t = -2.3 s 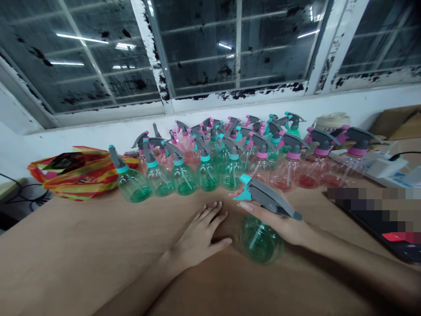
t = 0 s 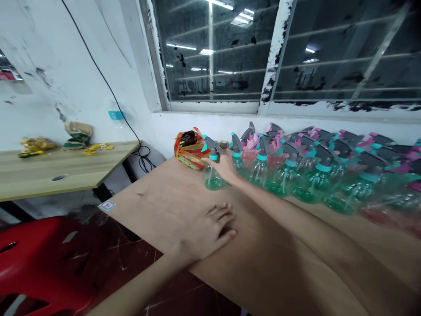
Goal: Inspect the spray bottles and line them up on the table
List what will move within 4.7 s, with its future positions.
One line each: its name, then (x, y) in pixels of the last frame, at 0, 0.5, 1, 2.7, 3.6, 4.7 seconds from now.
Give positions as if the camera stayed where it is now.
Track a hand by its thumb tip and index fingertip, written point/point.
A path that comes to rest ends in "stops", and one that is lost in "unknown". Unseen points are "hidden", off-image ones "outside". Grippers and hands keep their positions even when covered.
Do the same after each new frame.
green spray bottle with grey and teal trigger: (213, 171) (212, 173) (215, 161) stops
green spray bottle with grey and teal trigger: (237, 164) (237, 164) (237, 164) (371, 245) outside outside
left hand: (235, 233)/(237, 217) (216, 224)/(216, 208) (216, 223)/(215, 208) unknown
right hand: (204, 157)/(209, 153) (205, 159)/(214, 150) (238, 164)/(246, 158) (377, 248)/(362, 218) outside outside/(412, 207)

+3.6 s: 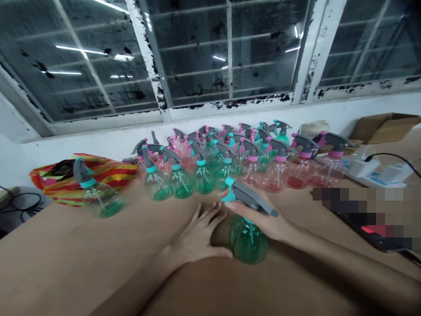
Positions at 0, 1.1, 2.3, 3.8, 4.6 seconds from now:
green spray bottle with grey and teal trigger: (249, 230) (239, 215) (240, 217) (242, 217) (243, 218)

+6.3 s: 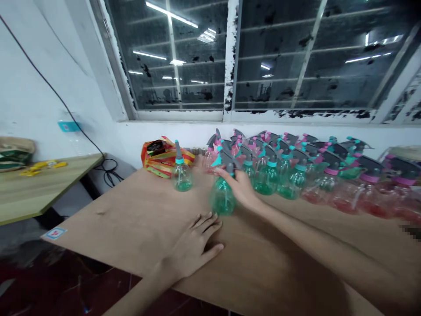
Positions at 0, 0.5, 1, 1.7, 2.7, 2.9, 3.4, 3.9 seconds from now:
green spray bottle with grey and teal trigger: (224, 190) (202, 175) (202, 174) (202, 170) stops
green spray bottle with grey and teal trigger: (225, 169) (225, 169) (225, 169) (225, 169) (238, 195) (258, 213) (326, 231) (332, 222)
left hand: (223, 248)/(223, 225) (209, 251)/(209, 226) (209, 249)/(209, 226) (208, 248)/(210, 225) (220, 234)/(215, 209) (254, 238)/(242, 202) (335, 263)/(312, 215) (303, 241)/(288, 203)
right hand: (221, 169)/(217, 172) (194, 158)/(196, 157) (195, 158)/(202, 151) (227, 169)/(226, 170) (232, 195)/(233, 186) (259, 216)/(254, 204) (357, 221)/(347, 191) (330, 194)/(321, 187)

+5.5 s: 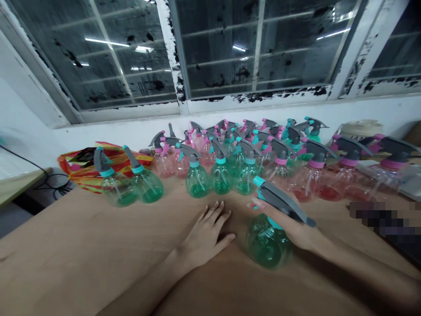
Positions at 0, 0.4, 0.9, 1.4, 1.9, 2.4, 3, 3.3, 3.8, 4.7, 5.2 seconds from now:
green spray bottle with grey and teal trigger: (269, 233) (269, 232) (269, 232) (269, 233) (270, 233) (272, 234) (271, 233) (271, 233) (273, 233) (196, 201) (167, 189)
right hand: (255, 203)/(253, 206) (256, 204)/(249, 198) unknown

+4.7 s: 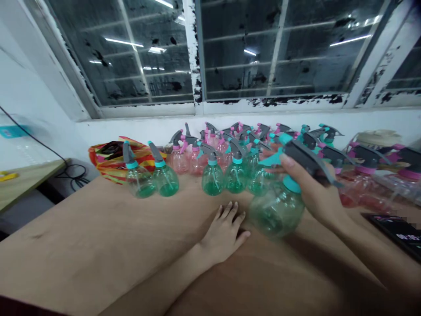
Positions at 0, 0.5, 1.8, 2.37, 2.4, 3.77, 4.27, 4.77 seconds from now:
green spray bottle with grey and teal trigger: (217, 195) (188, 182) (187, 178) stops
green spray bottle with grey and teal trigger: (213, 175) (213, 175) (213, 175) (213, 175) (213, 175) (281, 245) (287, 226) (290, 215)
left hand: (249, 233)/(245, 214) (219, 247)/(222, 229) (208, 241)/(211, 225) (207, 241)/(211, 224) (207, 241)/(211, 224) (216, 233)/(217, 217) (249, 239)/(249, 221) (259, 245)/(259, 226)

